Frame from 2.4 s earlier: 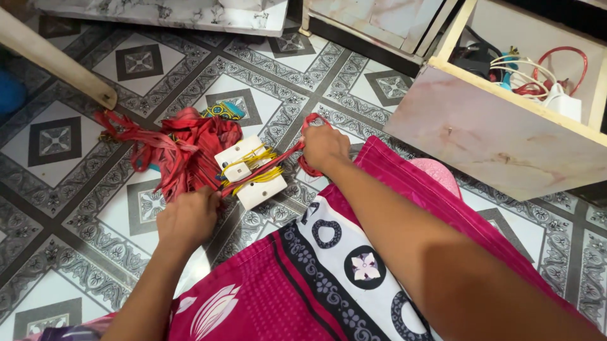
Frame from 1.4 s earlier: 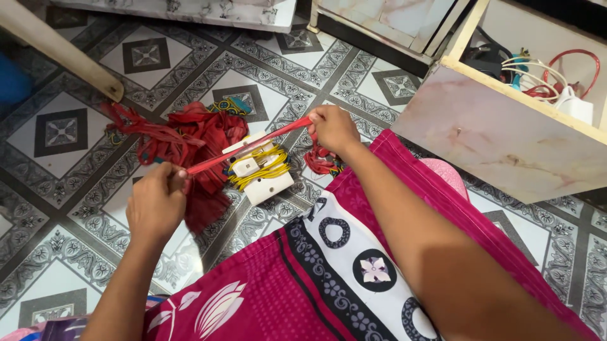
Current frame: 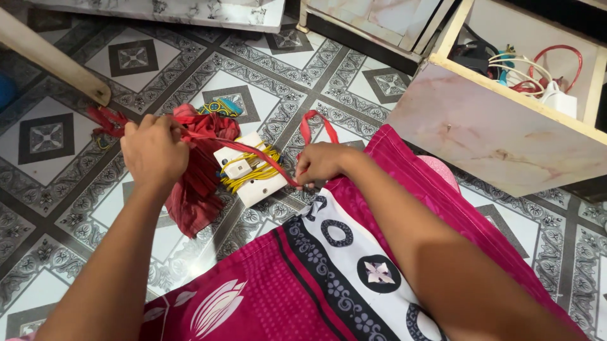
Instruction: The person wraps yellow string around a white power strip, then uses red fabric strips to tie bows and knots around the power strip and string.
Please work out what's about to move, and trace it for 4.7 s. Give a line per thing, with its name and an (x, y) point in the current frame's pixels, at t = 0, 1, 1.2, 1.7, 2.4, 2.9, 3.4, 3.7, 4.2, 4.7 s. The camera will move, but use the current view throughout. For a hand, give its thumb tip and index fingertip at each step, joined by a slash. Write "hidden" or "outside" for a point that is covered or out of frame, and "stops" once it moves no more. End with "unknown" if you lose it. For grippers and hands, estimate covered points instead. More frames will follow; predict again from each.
white power strip wrapped in yellow cord: (250, 170) (250, 170) (250, 170) (250, 170) (250, 170) (245, 122) (243, 116) (250, 86) (246, 84) (251, 98)
red fabric strip: (249, 150) (250, 125) (245, 126) (253, 136) (254, 151) (248, 154) (247, 150) (255, 135) (235, 106) (230, 104)
shredded red cloth with patterned trim: (194, 169) (179, 142) stops
left hand: (177, 136)/(176, 130) (196, 161)/(186, 152) (183, 153)/(180, 151) (192, 168)/(191, 164) (209, 175)/(207, 170) (215, 175)/(206, 156) (211, 173)/(210, 174) (213, 155)/(218, 147) (205, 138)/(215, 149) (212, 140)/(228, 152)
right hand: (302, 184)/(301, 188) (292, 124)/(291, 130) (295, 121)/(293, 122) (315, 101)/(313, 105) (294, 122)/(293, 123) (283, 132)/(270, 126) (268, 116)/(264, 116) (267, 98)/(266, 94) (273, 112)/(267, 103) (282, 144)/(272, 135)

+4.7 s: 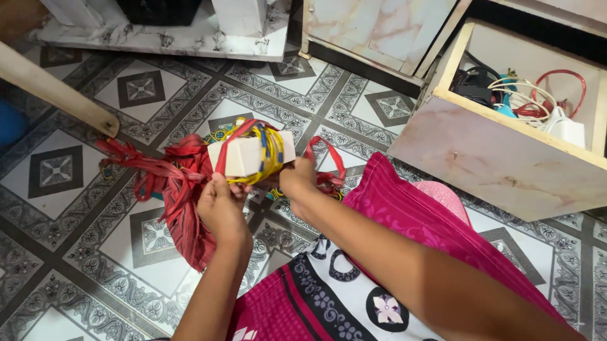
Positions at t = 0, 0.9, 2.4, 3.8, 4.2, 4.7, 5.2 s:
white power strip wrapped in yellow cord: (251, 154) (248, 178) (259, 184) (249, 199) (245, 198) stops
red fabric strip: (232, 137) hidden (245, 172) (241, 162) (235, 170) (275, 156) hidden
shredded red cloth with patterned trim: (182, 188) (182, 188) (182, 188) (182, 188) (182, 188) (183, 175) (183, 215)
left hand: (215, 174)/(231, 186) (228, 186)/(224, 188) (247, 171)/(246, 166) (264, 203)/(229, 171) (259, 196)/(221, 174) (200, 171)/(197, 170) (163, 168)/(162, 155)
right hand: (284, 173)/(274, 165) (272, 169)/(269, 158) (256, 156)/(241, 124) (241, 149)/(227, 159) (242, 156)/(226, 162) (269, 125)/(258, 117) (176, 164)/(167, 137)

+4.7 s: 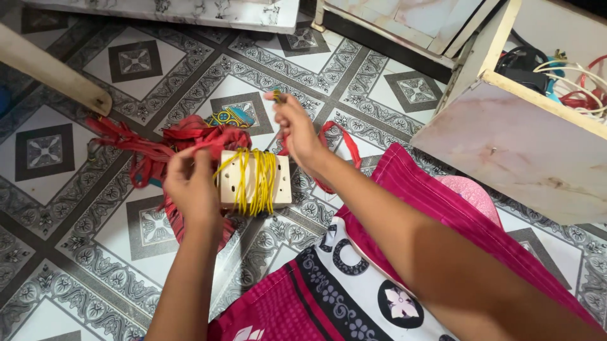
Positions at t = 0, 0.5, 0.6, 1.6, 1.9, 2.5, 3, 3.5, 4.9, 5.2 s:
red fabric strip: hidden hidden hidden hidden hidden hidden (174, 191) (138, 152) (151, 128) (185, 129)
shredded red cloth with patterned trim: (185, 156) (188, 199) (186, 200) (196, 172) (192, 170) (203, 182) (214, 197) stops
left hand: (203, 152)/(200, 150) (163, 148)/(162, 134) (146, 162)/(148, 143) (105, 217)/(104, 203) (95, 236)/(50, 231) (182, 218)/(158, 177) (181, 204)/(169, 171) (72, 169)/(80, 157) (34, 179)/(42, 187) (189, 141)/(194, 142)
right hand: (277, 104)/(265, 95) (178, 144)/(167, 114) (154, 165)/(139, 150) (173, 216)/(159, 206) (186, 216)/(171, 215) (196, 195)/(176, 188) (177, 181)/(158, 173) (214, 131)/(195, 119) (352, 104)/(348, 103) (274, 166)/(257, 111)

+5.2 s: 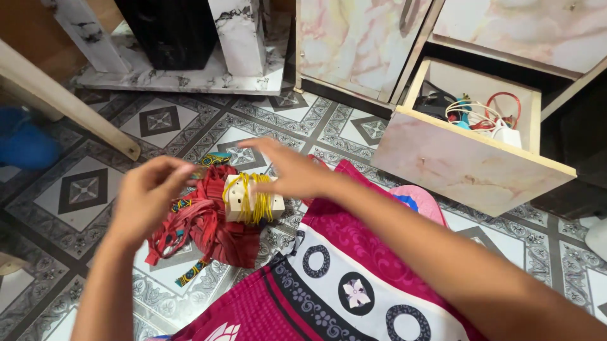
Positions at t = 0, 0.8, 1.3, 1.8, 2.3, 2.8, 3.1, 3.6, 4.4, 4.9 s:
red fabric strip: (184, 166) (270, 164) hidden hidden hidden hidden hidden hidden hidden hidden
red fabric strip with patterned end: hidden hidden hidden (183, 165) (131, 140) (190, 106) (232, 127) (164, 141) (134, 133) (206, 98)
long red fabric strip: hidden (161, 197) (153, 218) (124, 165) (96, 159) (89, 187) (71, 188) (46, 191) (124, 177) (119, 146)
left hand: (187, 171)/(191, 172) (165, 220)/(155, 210) (132, 211)/(130, 213) (134, 160)/(131, 157) (80, 158)/(88, 153) (48, 167)/(52, 163) (28, 173)/(41, 163) (9, 186)/(21, 168) (124, 151)/(141, 144) (41, 167)/(53, 158)
right hand: (253, 188)/(240, 147) (274, 164)/(276, 177) (267, 178)/(272, 191) (172, 189)/(178, 170) (142, 132)/(152, 150) (198, 91)/(207, 111) (214, 105)/(220, 122) (156, 137)/(167, 156) (132, 130)/(138, 150) (204, 93)/(206, 104)

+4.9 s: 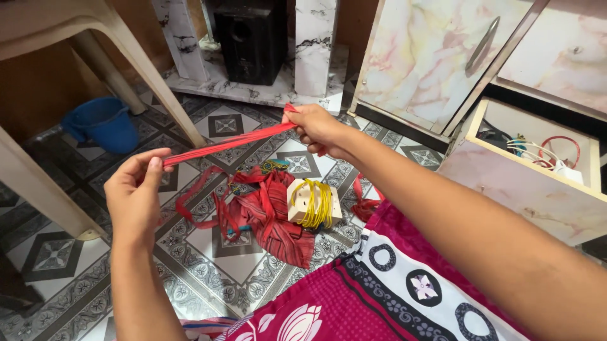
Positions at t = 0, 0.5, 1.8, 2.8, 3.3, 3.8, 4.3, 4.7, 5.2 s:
white power strip wrapped in yellow cord: (314, 203) (314, 203) (314, 203) (314, 203) (304, 205) (310, 184) (328, 191) (339, 189) (345, 190)
red fabric strip with patterned end: (287, 118) (309, 141) (315, 187) (308, 206) (301, 200) (266, 194) (281, 194) (294, 194) (313, 195)
long red fabric strip: (213, 150) (194, 168) (189, 224) stops
left hand: (158, 158)/(166, 152) (105, 196)/(113, 190) (288, 191)/(283, 191) (288, 178)/(283, 184) (262, 191)/(262, 196) (264, 186)/(264, 190) (287, 190)/(283, 190) (295, 195)/(297, 190) (298, 199)/(308, 186)
right hand: (287, 114)/(287, 124) (296, 127)/(290, 134) (339, 180)/(333, 186) (334, 238)/(332, 239) (320, 216)/(317, 221) (329, 201)/(324, 201) (335, 196)/(334, 196) (325, 202)/(327, 200) (326, 200)/(316, 185)

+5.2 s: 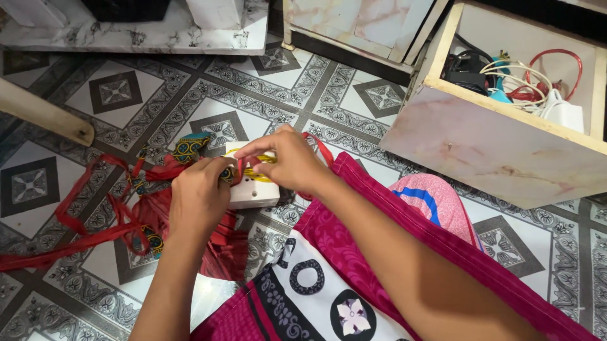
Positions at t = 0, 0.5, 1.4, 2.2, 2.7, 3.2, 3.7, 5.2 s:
red fabric strip with patterned end: (239, 169) (231, 162) (231, 156) (241, 169) (230, 172) (248, 173) (227, 172) (222, 172)
left hand: (221, 178)/(230, 159) (213, 169)/(218, 157) (225, 169)/(232, 156) (238, 174)/(237, 156) (224, 173)/(218, 162) (241, 175)/(239, 167) (240, 180)/(224, 163) (196, 170)/(182, 177)
right hand: (259, 171)/(240, 156) (238, 158)/(243, 154) (237, 152)/(231, 149) (237, 178)/(230, 174) (231, 164)/(242, 183) (234, 158)/(233, 164) (237, 175)/(237, 167) (262, 169)/(257, 160)

